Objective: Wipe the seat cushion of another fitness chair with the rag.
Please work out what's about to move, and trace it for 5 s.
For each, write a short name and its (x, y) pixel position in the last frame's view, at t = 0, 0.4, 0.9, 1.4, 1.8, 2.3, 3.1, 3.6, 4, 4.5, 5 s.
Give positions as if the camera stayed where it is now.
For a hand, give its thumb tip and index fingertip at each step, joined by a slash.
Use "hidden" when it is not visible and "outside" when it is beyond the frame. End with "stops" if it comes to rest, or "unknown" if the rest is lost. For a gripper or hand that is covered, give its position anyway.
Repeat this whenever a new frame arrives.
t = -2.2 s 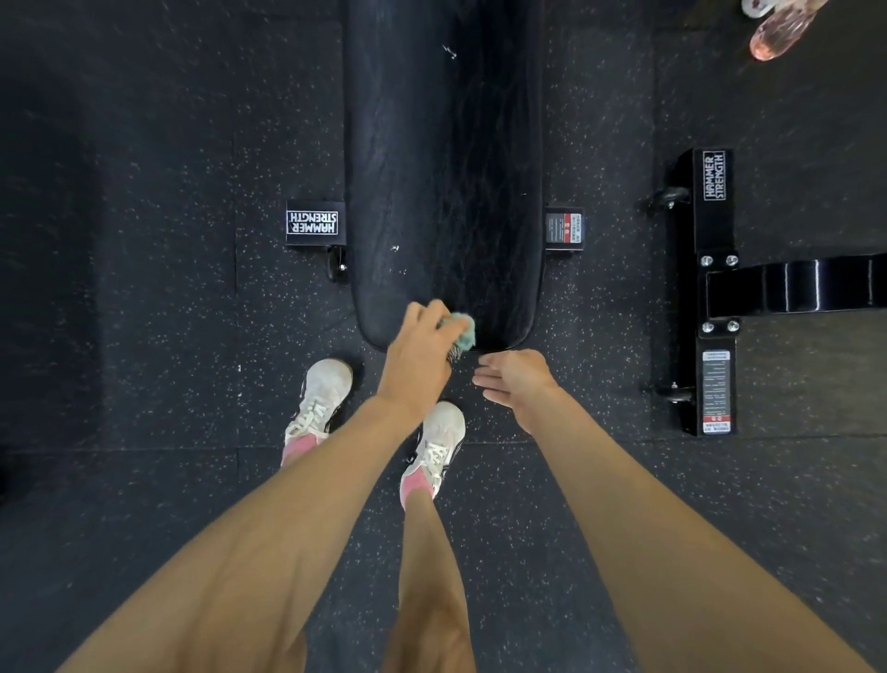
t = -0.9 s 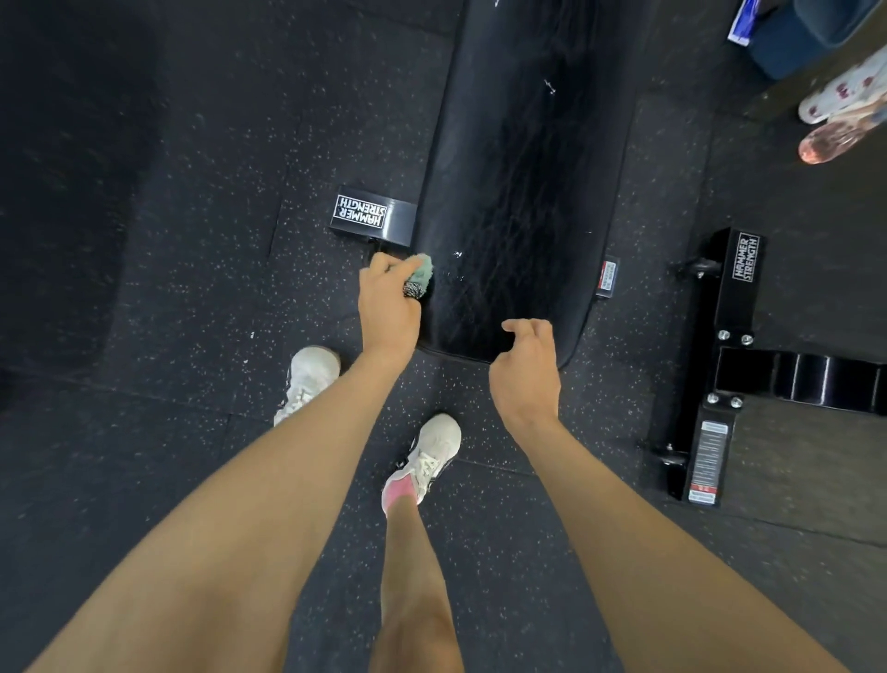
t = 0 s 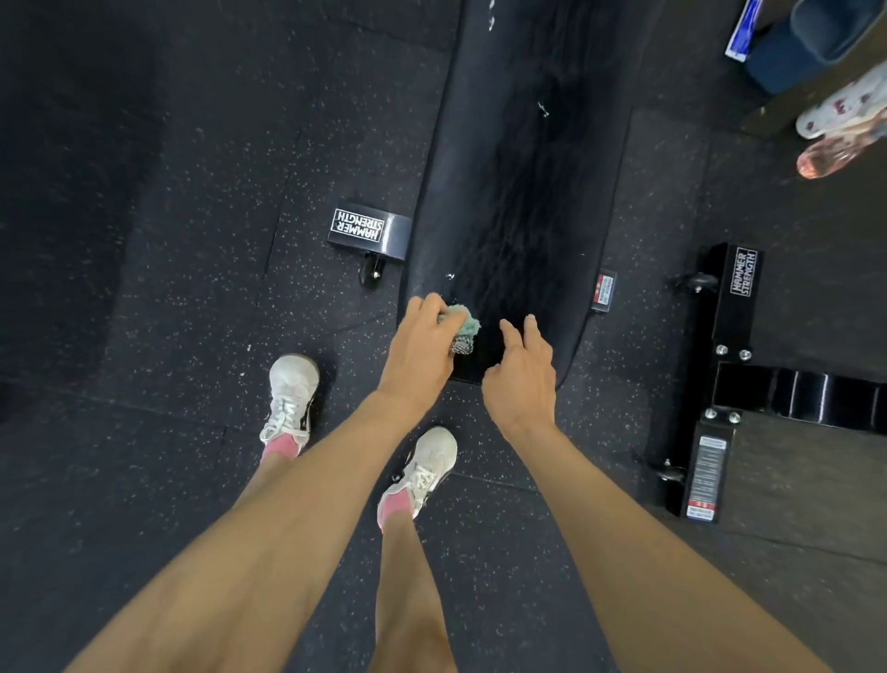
green cleaning rag: (463, 330) (457, 283) (465, 280) (583, 289) (591, 203) (534, 178) (567, 10) (501, 129) (498, 7) (485, 8) (525, 122)
left hand: (431, 361)/(458, 322) (421, 286)/(443, 261) (447, 294)/(467, 268) (557, 279)/(576, 271) (574, 201)/(580, 200) (512, 188)/(534, 166) (538, 10)/(550, 14) (465, 135)/(505, 112) (464, 14)/outside (462, 13)/outside (488, 123)/(519, 110)
right hand: (503, 365)/(510, 315) (502, 368)/(513, 314) (525, 366)/(532, 326) (569, 338)/(586, 302) (583, 335)/(593, 300) (596, 286)/(603, 256) (539, 186)/(573, 142) (541, 130)/(553, 122) (489, 98)/(519, 54) (491, 90)/(519, 61) (568, 170)/(598, 153)

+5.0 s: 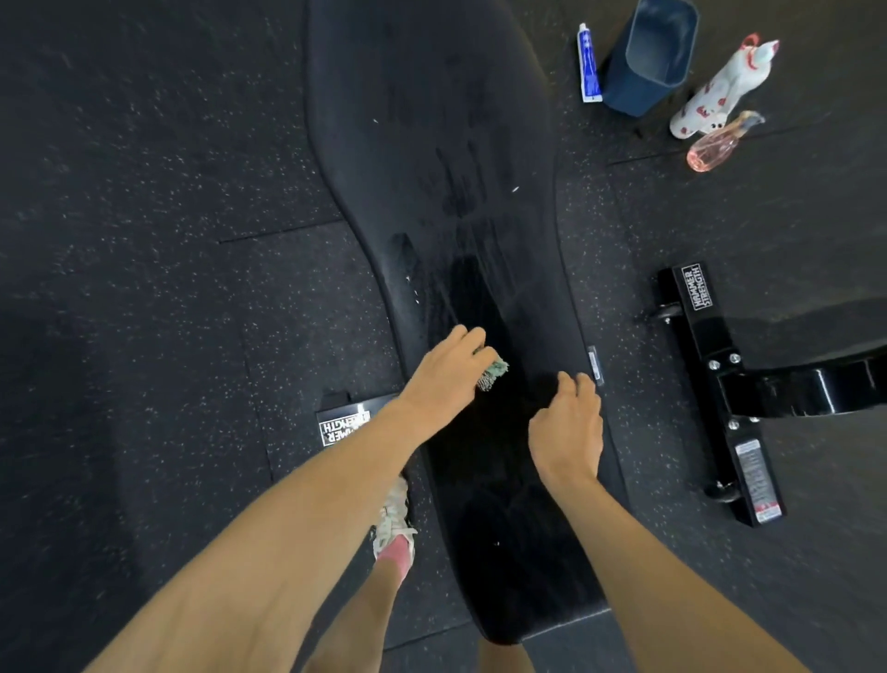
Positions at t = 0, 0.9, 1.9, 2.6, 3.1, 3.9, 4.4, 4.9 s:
green cleaning rag: (492, 372) (532, 245) (537, 187) (358, 83) (385, 138) (402, 32) outside (460, 4)
left hand: (458, 385)/(481, 363) (502, 261)/(523, 235) (511, 181)/(537, 171) (338, 94)/(350, 90) (358, 133)/(382, 122) (383, 36)/(390, 42) outside outside
right hand: (555, 407)/(570, 369) (534, 277)/(567, 253) (540, 267)/(558, 257) (495, 216)/(504, 185) (407, 170)/(438, 139) (423, 126)/(444, 115) (431, 42)/(483, 13) (443, 45)/(484, 25)

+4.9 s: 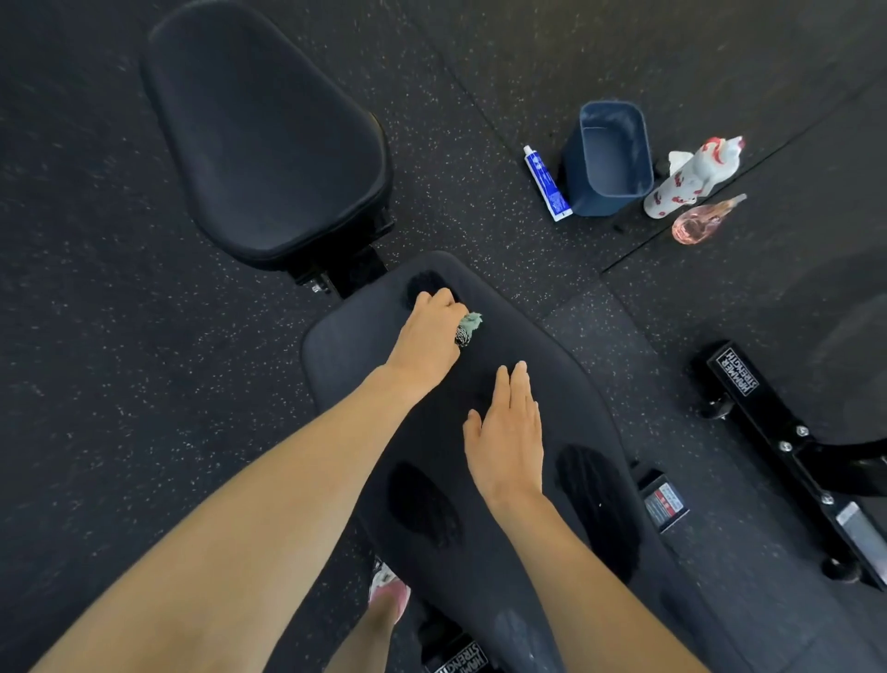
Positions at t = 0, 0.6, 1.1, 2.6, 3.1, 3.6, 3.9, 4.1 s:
green cleaning rag: (468, 327) (486, 309) (614, 485) (519, 553) outside outside outside (530, 633)
left hand: (443, 331)/(461, 307) (467, 316)/(489, 288) (582, 478)/(617, 469) (499, 564)/(530, 537) outside/(548, 658) outside outside (511, 661)/(518, 623)
right hand: (478, 405)/(509, 360) (517, 438)/(544, 393) (622, 559)/(671, 523) (644, 641)/(675, 589) outside/(624, 672) outside stops

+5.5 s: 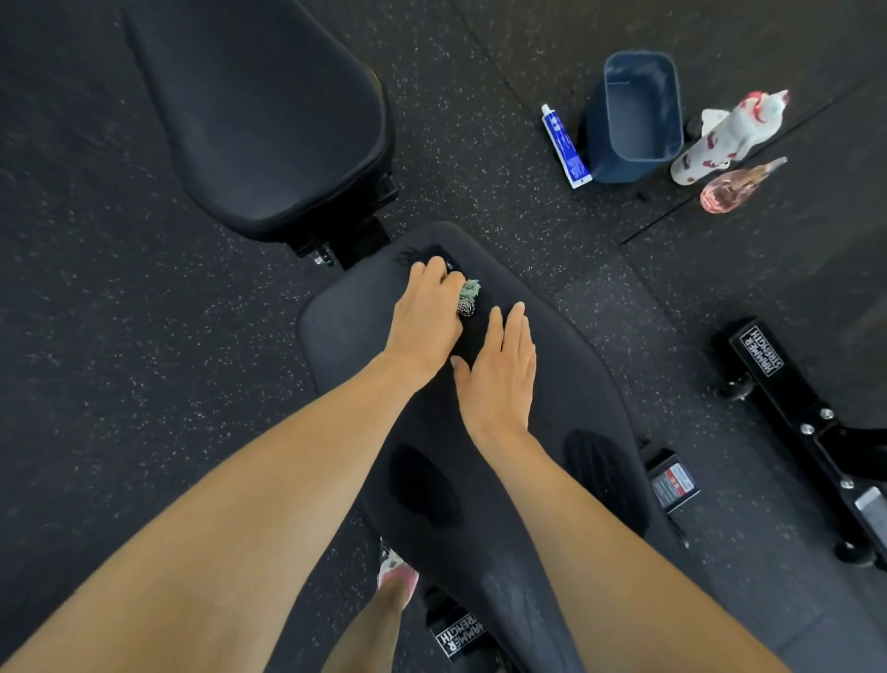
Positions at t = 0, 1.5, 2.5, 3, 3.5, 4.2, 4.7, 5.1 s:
green cleaning rag: (468, 297) (481, 301) (608, 452) (636, 462) (647, 546) (553, 548) (575, 561) (588, 582)
left hand: (443, 302)/(453, 276) (481, 309)/(476, 290) (577, 459)/(597, 443) (620, 472)/(623, 451) (658, 543)/(661, 521) (554, 550)/(548, 508) (573, 547)/(575, 530) (597, 604)/(588, 532)
right hand: (460, 351)/(505, 302) (591, 443)/(628, 402) (668, 587)/(703, 544) (684, 612)/(709, 566) (671, 582)/(670, 511) (572, 563)/(582, 555) (592, 581)/(599, 558) (593, 595)/(619, 608)

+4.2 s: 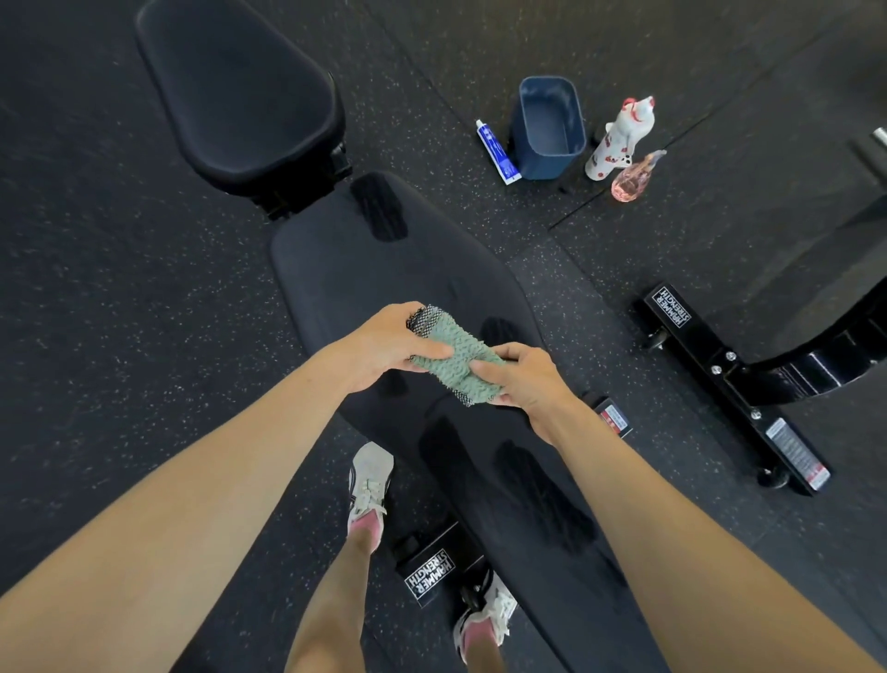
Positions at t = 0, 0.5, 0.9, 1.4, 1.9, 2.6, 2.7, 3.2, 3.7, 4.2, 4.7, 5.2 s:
green cleaning rag: (455, 355) (473, 367) (478, 372) (490, 397) (484, 413) (422, 338) (397, 309) (379, 171) (443, 230) (388, 189) (407, 233) (346, 196)
left hand: (453, 350)/(451, 330) (467, 348)/(469, 339) (481, 378)/(478, 341) (478, 363)/(479, 365) (460, 405)/(484, 398) (425, 337)/(420, 320) (399, 305)/(390, 296) (368, 178)/(364, 162) (418, 254)/(436, 233) (358, 203)/(387, 179) (385, 252)/(400, 226) (343, 207)/(338, 192)
right hand: (469, 366)/(476, 360) (488, 386)/(493, 372) (483, 382)/(502, 390) (497, 390)/(494, 374) (504, 404)/(489, 391) (446, 345)/(447, 311) (433, 330)/(432, 300) (413, 272)/(454, 221) (426, 275)/(490, 231) (424, 274)/(486, 235) (419, 279)/(468, 241) (390, 273)/(436, 234)

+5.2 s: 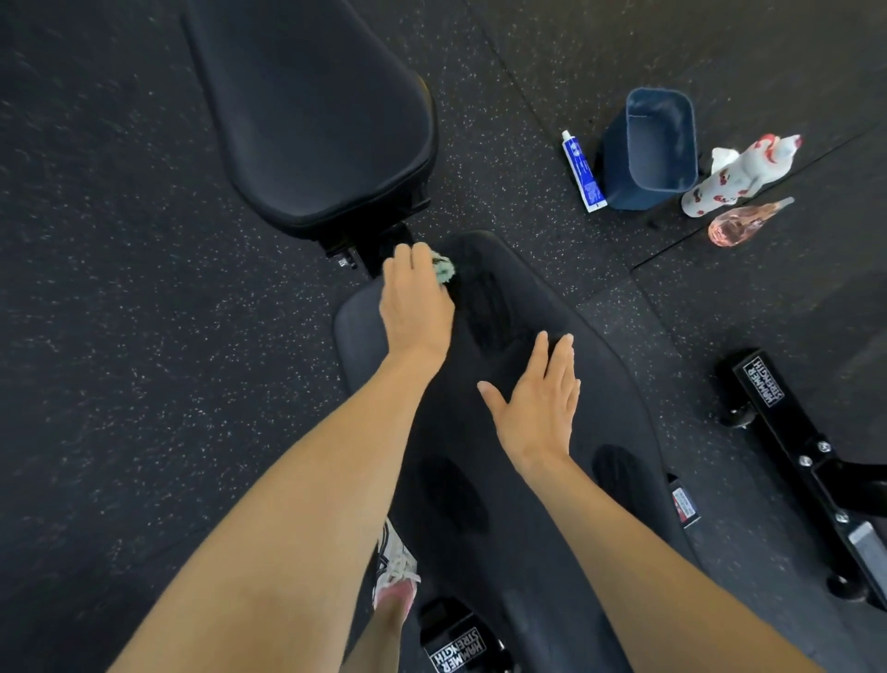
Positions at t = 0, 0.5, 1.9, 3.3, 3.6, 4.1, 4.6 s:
green cleaning rag: (441, 268) (316, 299) (408, 365) (583, 325) (561, 360) (553, 353) (439, 416)
left hand: (434, 281)/(430, 262) (314, 313)/(296, 295) (392, 387)/(400, 350) (551, 331)/(582, 304) (543, 347)/(575, 348) (529, 349)/(555, 352) (415, 405)/(445, 414)
right hand: (487, 377)/(553, 331) (481, 402)/(556, 351) (497, 413)/(549, 349) (591, 415)/(610, 369) (594, 413)/(608, 370) (591, 422)/(605, 379) (559, 446)/(565, 399)

